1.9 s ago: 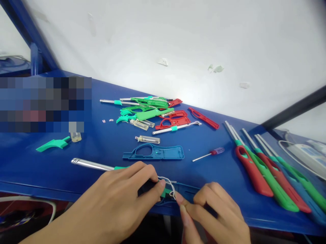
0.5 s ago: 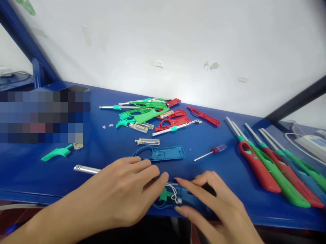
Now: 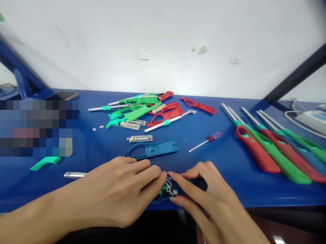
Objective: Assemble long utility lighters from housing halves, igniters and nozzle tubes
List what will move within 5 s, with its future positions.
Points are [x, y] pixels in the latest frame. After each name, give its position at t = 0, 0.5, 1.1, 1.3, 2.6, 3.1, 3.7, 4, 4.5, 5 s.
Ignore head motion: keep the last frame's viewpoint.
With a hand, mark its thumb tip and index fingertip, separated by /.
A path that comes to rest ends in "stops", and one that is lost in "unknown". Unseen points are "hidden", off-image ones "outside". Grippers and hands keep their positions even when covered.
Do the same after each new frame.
metal nozzle tube with green collar and white wires: [79, 176] [83, 172] [86, 171] [86, 172] [98, 167] [100, 165] [127, 172] [120, 174] [129, 174] [96, 168]
green trigger with black igniter: [163, 190] [161, 188] [168, 191] [168, 192] [170, 191] [172, 191] [166, 187] [164, 183] stops
left hand: [155, 181]/[160, 181] [149, 181]/[161, 187] [148, 197]/[162, 194] [147, 199]/[164, 196] [149, 191]/[163, 189] [153, 187]/[162, 188] [137, 173]/[164, 173] [141, 182]/[154, 170] [147, 193]/[158, 175] [144, 189]/[159, 174]
right hand: [178, 192]/[167, 177] [176, 194]/[171, 173] [179, 202]/[172, 179] [179, 203]/[171, 179] [184, 194]/[174, 188] [181, 194]/[173, 186] [179, 191]/[177, 175] [179, 190]/[177, 174] [181, 191]/[176, 174] [177, 189]/[176, 173]

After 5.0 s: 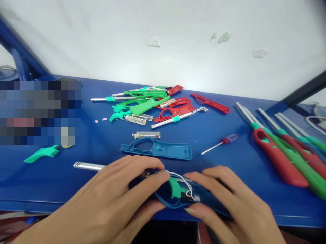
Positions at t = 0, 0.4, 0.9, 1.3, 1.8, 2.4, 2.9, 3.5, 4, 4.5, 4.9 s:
metal nozzle tube with green collar and white wires: [97, 167] [102, 163] [108, 165] [107, 165] [105, 175] [107, 170] [101, 168] [121, 168] [126, 162] [124, 169] [119, 171]
green trigger with black igniter: [176, 189] [175, 189] [174, 188] [174, 186] [174, 190] [173, 188] [173, 186] [171, 179] [173, 177] [172, 180] [172, 182]
blue lighter housing half: [200, 193] [200, 195] [200, 193] [200, 193] [200, 193] [202, 191] [188, 180] [184, 182] [184, 182] [183, 186] [183, 186]
left hand: [152, 196]/[169, 179] [160, 192]/[168, 180] [157, 193]/[166, 182] [170, 194]/[166, 173] [169, 190]/[167, 179] [161, 193]/[170, 181] [170, 188]/[173, 180] [135, 175]/[151, 171] [134, 167]/[156, 165] [120, 174]/[153, 167] [121, 178]/[148, 168]
right hand: [189, 198]/[187, 178] [189, 203]/[187, 180] [190, 198]/[187, 178] [188, 199]/[185, 178] [191, 202]/[182, 176] [189, 196]/[183, 174] [193, 189]/[191, 184] [195, 189]/[190, 183] stops

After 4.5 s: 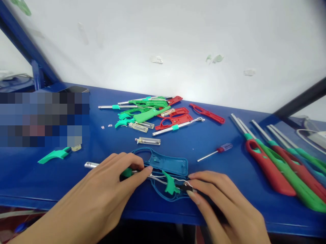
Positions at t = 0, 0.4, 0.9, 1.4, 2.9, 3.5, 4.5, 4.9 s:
metal nozzle tube with green collar and white wires: [127, 173] [123, 174] [121, 169] [149, 172] [150, 193] [125, 197] [117, 179] [96, 176]
green trigger with black igniter: [171, 185] [171, 187] [170, 181] hidden [173, 191] [172, 207] [162, 194] [164, 192]
left hand: [124, 177]/[154, 172] [124, 181]/[149, 173] [132, 172]/[151, 167] [133, 176]/[153, 168] [137, 192]/[150, 200] [137, 194]/[153, 188] [133, 191]/[153, 176] [153, 195]/[158, 193]
right hand: [194, 192]/[187, 187] [194, 193]/[188, 187] [156, 176]/[155, 166] [164, 173]/[154, 175] [162, 183]/[156, 189] [170, 174]/[163, 180] [188, 195]/[183, 190] [188, 194]/[183, 190]

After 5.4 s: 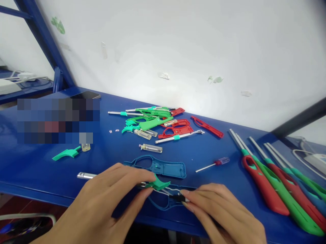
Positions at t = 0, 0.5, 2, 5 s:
metal nozzle tube with green collar and white wires: [91, 177] [90, 181] [87, 180] [99, 181]
green trigger with black igniter: [159, 184] [157, 181] [157, 186] [168, 205]
left hand: [145, 187]/[153, 178] [140, 186]/[160, 186] [154, 181]/[158, 186] [159, 196]/[167, 202]

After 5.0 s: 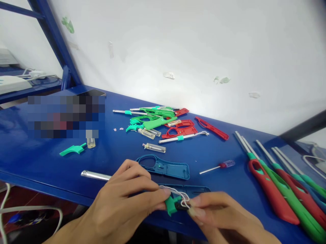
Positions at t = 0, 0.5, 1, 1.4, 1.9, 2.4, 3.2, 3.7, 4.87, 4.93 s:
metal nozzle tube with green collar and white wires: [104, 177] [109, 177] [114, 172] [117, 171] [118, 170] [115, 171] [117, 172] [116, 171] [119, 171] [119, 171]
green trigger with black igniter: [172, 205] [171, 207] [172, 196] [173, 196] [176, 197] [176, 198] [178, 198] [176, 200] [175, 196] [175, 196]
left hand: [163, 195]/[171, 202] [146, 187]/[169, 200] [147, 183]/[172, 188] [146, 185]/[175, 186] [147, 188]/[175, 193] [151, 191]/[172, 198] [155, 190]/[173, 193] [155, 189]/[174, 198] [169, 206]/[169, 196] [169, 206]/[170, 197]

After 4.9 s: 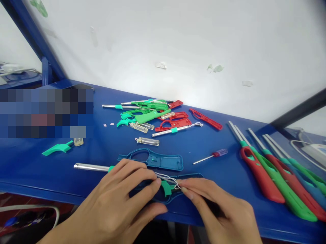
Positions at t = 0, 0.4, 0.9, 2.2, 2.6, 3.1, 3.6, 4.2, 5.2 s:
metal nozzle tube with green collar and white wires: [108, 169] [111, 171] [111, 171] [110, 170] [110, 171] [103, 168] [138, 172] [117, 175] [128, 178]
blue lighter housing half: [181, 188] [181, 190] [178, 189] [179, 184] [180, 185] [188, 190] stops
left hand: [161, 199]/[163, 190] [160, 199]/[165, 195] [161, 197]/[166, 192] [159, 195]/[165, 191] [158, 195]/[166, 192] [149, 186]/[165, 174] [134, 169]/[144, 172] [130, 174]/[146, 177] [109, 190]/[150, 181]
right hand: [188, 189]/[179, 186] [188, 199]/[178, 187] [192, 201]/[178, 190] [186, 196]/[177, 193] [186, 197]/[177, 196] [182, 195]/[186, 182] [181, 196]/[182, 179] [181, 196]/[181, 180] [180, 193]/[182, 178]

